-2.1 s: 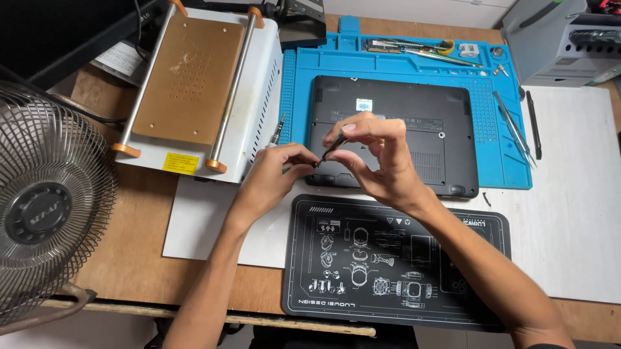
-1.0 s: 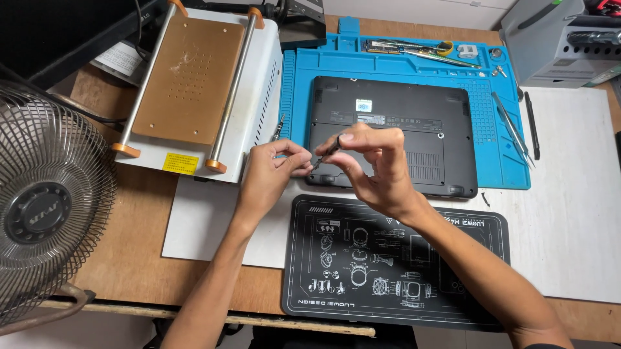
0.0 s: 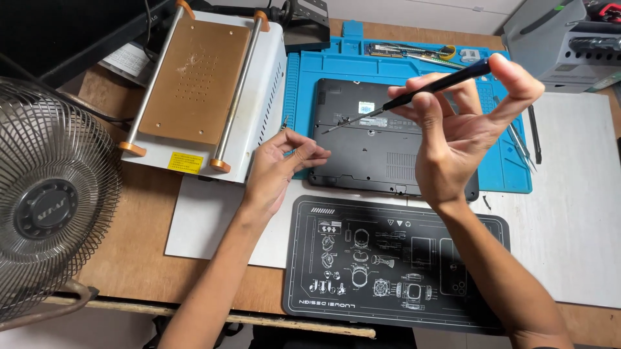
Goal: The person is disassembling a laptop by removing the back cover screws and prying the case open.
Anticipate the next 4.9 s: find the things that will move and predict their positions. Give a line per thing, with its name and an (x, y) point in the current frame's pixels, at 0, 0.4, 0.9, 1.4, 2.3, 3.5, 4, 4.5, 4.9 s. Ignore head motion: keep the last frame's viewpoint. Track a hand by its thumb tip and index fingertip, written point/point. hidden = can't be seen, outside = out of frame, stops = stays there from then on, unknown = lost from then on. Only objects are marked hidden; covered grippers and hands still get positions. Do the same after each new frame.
black precision screwdriver with blue cap: (406, 98) (397, 101) (394, 103) (375, 107) (331, 87) (333, 88) (334, 85) (331, 81) (368, 63)
left hand: (315, 145)/(314, 149) (312, 146)/(311, 148) (314, 146)/(313, 149) (300, 133)/(305, 120) (300, 138)/(305, 122) (311, 140)/(312, 126) (350, 164)/(349, 155) (364, 151)/(364, 142) (370, 147)/(363, 147)
right hand: (422, 91)/(485, 68) (411, 97)/(466, 74) (405, 94)/(466, 72) (387, 105)/(428, 88) (317, 93)/(345, 61) (321, 89)/(351, 66) (323, 86)/(353, 66) (329, 83)/(339, 61) (371, 55)/(408, 27)

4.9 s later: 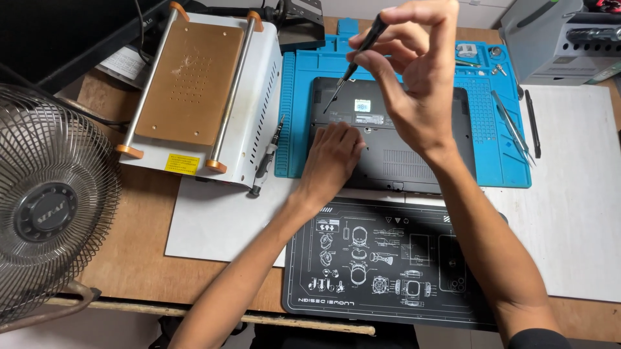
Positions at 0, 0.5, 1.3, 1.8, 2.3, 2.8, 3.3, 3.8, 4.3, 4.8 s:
black precision screwdriver with blue cap: (356, 60) (369, 54) (372, 52) (367, 55) (366, 52) (329, 33) (324, 35) (323, 32) stops
left hand: (365, 144)/(358, 145) (335, 128)/(336, 119) (318, 118)/(326, 122) (315, 117)/(323, 120) (309, 111)/(316, 106) (362, 154)/(360, 146) (361, 154)/(362, 144) (370, 149)/(368, 148) (334, 129)/(336, 127) (322, 124)/(322, 118)
right hand: (359, 52)/(393, 23) (382, 36)/outside (395, 27)/outside (387, 32)/outside (386, 27)/outside (338, 18)/outside (335, 9)/(335, 1) (332, 7)/(331, 1) (321, 8)/outside (324, 12)/(336, 10)

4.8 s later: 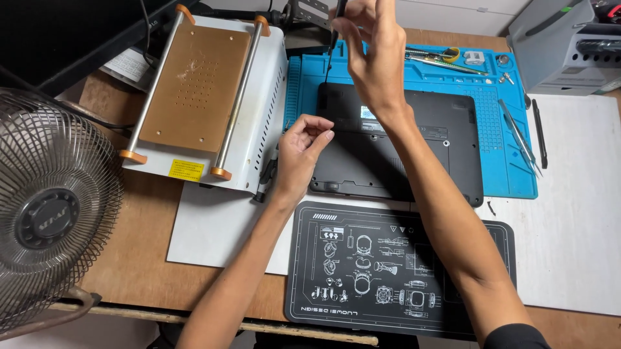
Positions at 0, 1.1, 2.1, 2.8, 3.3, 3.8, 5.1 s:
black precision screwdriver with blue cap: (334, 37) (338, 49) (362, 35) (380, 37) (379, 37) (380, 37) (378, 43)
left hand: (331, 132)/(331, 126) (315, 123)/(309, 113) (321, 122)/(311, 102) (316, 121)/(312, 105) (315, 120)/(315, 106) (314, 120)/(316, 108) (314, 120)/(319, 111)
right hand: (337, 20)/(350, 19) (345, 24)/(361, 6) (376, 5)/outside (382, 9)/(395, 4) (383, 7)/outside (385, 8)/outside (373, 20)/(394, 8)

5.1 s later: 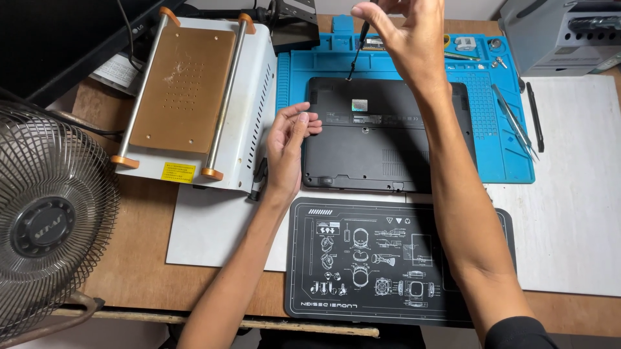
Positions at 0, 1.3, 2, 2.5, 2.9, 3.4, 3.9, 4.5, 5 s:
black precision screwdriver with blue cap: (363, 34) (317, 61) (314, 61) (326, 52) (327, 49) (338, 45) (394, 91) (406, 93) (416, 92)
left hand: (304, 116)/(309, 106) (324, 124)/(321, 118) (315, 122)/(314, 123) (311, 121)/(312, 117) (319, 122)/(313, 121) (315, 120)/(315, 118) (317, 121)/(318, 118) (338, 132)/(338, 132) (343, 134)/(343, 134)
right hand: (356, 10)/outside (313, 45)/(315, 3) (308, 47)/(310, 1) (327, 27)/outside (335, 16)/outside (350, 11)/outside (399, 85)/(425, 60) (409, 83)/(460, 57) (426, 81)/(489, 62)

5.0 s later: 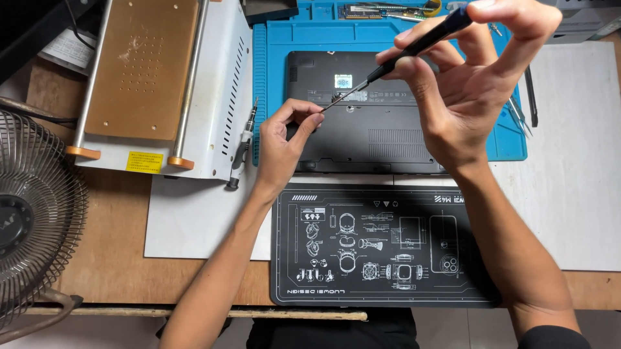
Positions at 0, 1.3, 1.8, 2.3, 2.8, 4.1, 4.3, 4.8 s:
black precision screwdriver with blue cap: (393, 64) (405, 137) (380, 130) (390, 129) (388, 127) (385, 138) stops
left hand: (321, 115)/(322, 114) (289, 96)/(306, 86) (321, 113)/(330, 106) (359, 153)/(364, 148) (358, 154)/(355, 151) (352, 159)/(346, 163) (352, 161)/(346, 164) (350, 156)/(343, 160)
right hand: (405, 50)/(476, 24) (415, 140)/(462, 129) (386, 137)/(408, 110) (394, 130)/(432, 106) (399, 128)/(430, 107) (393, 143)/(422, 121) (384, 151)/(417, 121) (385, 143)/(419, 116)

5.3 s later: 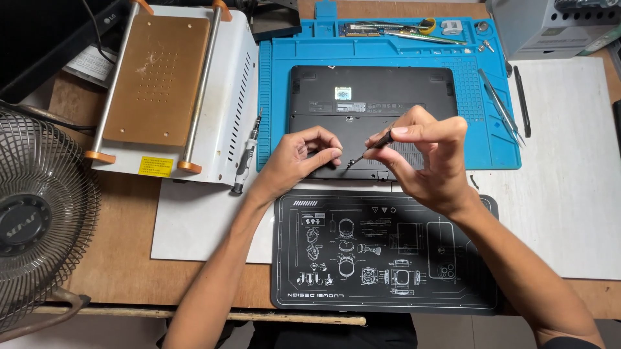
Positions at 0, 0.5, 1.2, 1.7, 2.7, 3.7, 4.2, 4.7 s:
black precision screwdriver with blue cap: (374, 147) (368, 143) (412, 122) (417, 119) (417, 120) (429, 113) (416, 151) (414, 156)
left hand: (341, 154)/(341, 154) (334, 145)/(333, 141) (331, 142)/(330, 139) (331, 143)/(330, 141) (329, 143)/(330, 143) (339, 157)/(338, 153) stops
right hand: (372, 158)/(403, 132) (373, 151)/(393, 127) (431, 117)/(499, 119) (442, 112)/(510, 118) (438, 107)/(508, 111) (455, 95)/(524, 91) (431, 146)/(458, 134) (416, 160)/(458, 141)

